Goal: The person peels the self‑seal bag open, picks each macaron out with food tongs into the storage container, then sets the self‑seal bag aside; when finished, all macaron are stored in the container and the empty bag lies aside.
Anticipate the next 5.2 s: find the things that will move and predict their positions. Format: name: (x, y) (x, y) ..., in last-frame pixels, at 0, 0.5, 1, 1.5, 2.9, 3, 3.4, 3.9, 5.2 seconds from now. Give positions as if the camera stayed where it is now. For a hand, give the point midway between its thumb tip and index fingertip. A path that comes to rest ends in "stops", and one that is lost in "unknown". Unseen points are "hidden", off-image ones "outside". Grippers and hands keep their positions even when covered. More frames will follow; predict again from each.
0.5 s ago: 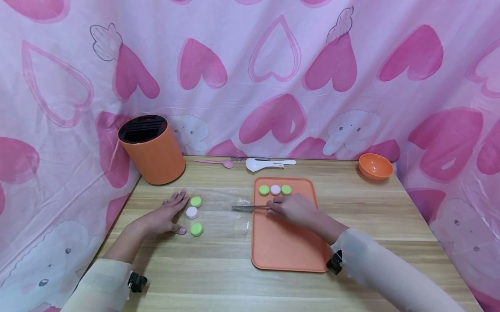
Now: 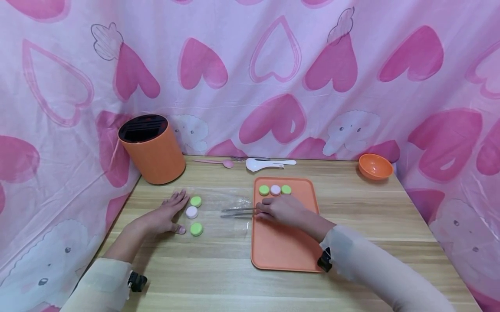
metal food tongs: (245, 211) (231, 222) (223, 223) (221, 225) (247, 212) (246, 212) (244, 212) (252, 208) (291, 205)
green macaron: (196, 229) (196, 229) (196, 229) (194, 229) (220, 213) (219, 212) (218, 213) (227, 208) (264, 199)
right hand: (259, 217) (247, 224) (239, 225) (238, 226) (261, 218) (261, 218) (256, 219) (267, 214) (303, 213)

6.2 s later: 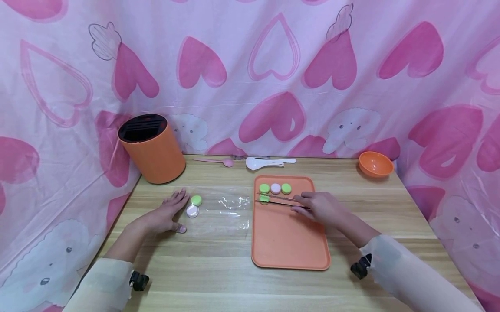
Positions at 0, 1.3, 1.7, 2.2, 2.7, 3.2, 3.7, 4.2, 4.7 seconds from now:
metal food tongs: (281, 200) (235, 204) (226, 203) (221, 202) (225, 202) (224, 203) (229, 202) (242, 199) (260, 200)
green macaron: (196, 200) (196, 200) (196, 200) (194, 200) (198, 199) (199, 200) (203, 200) (217, 196) (235, 196)
right hand: (295, 208) (248, 209) (239, 208) (234, 209) (237, 209) (236, 210) (241, 209) (254, 205) (272, 204)

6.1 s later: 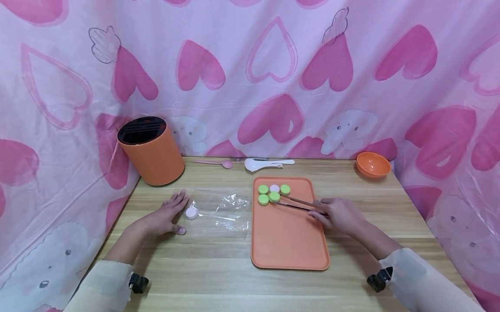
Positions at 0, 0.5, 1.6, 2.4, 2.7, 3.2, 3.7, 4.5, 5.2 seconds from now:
metal food tongs: (301, 205) (300, 206) (286, 202) (250, 206) (241, 209) (226, 210) (218, 212) (223, 211) (240, 206)
pale pink macaron: (191, 212) (191, 212) (191, 212) (191, 212) (191, 212) (191, 212) (190, 212) (198, 210) (214, 206)
right hand: (314, 215) (314, 216) (298, 209) (263, 213) (254, 215) (240, 217) (233, 219) (237, 217) (252, 214)

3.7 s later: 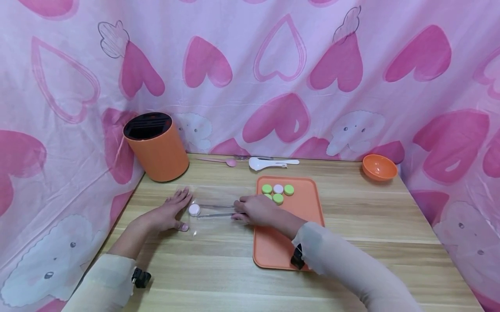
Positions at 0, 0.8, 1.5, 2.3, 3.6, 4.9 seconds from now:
metal food tongs: (222, 211) (227, 209) (244, 205) (270, 203) (316, 204) (317, 208)
pale pink macaron: (194, 209) (201, 208) (218, 204) (244, 198) (289, 194) (290, 200)
right hand: (236, 217) (240, 216) (256, 213) (283, 210) (329, 213) (330, 218)

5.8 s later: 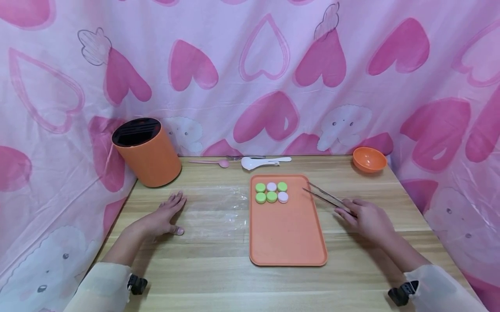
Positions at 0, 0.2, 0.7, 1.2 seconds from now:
metal food tongs: (330, 198) (339, 197) (352, 197) hidden
right hand: (341, 209) (348, 209) (363, 215) unknown

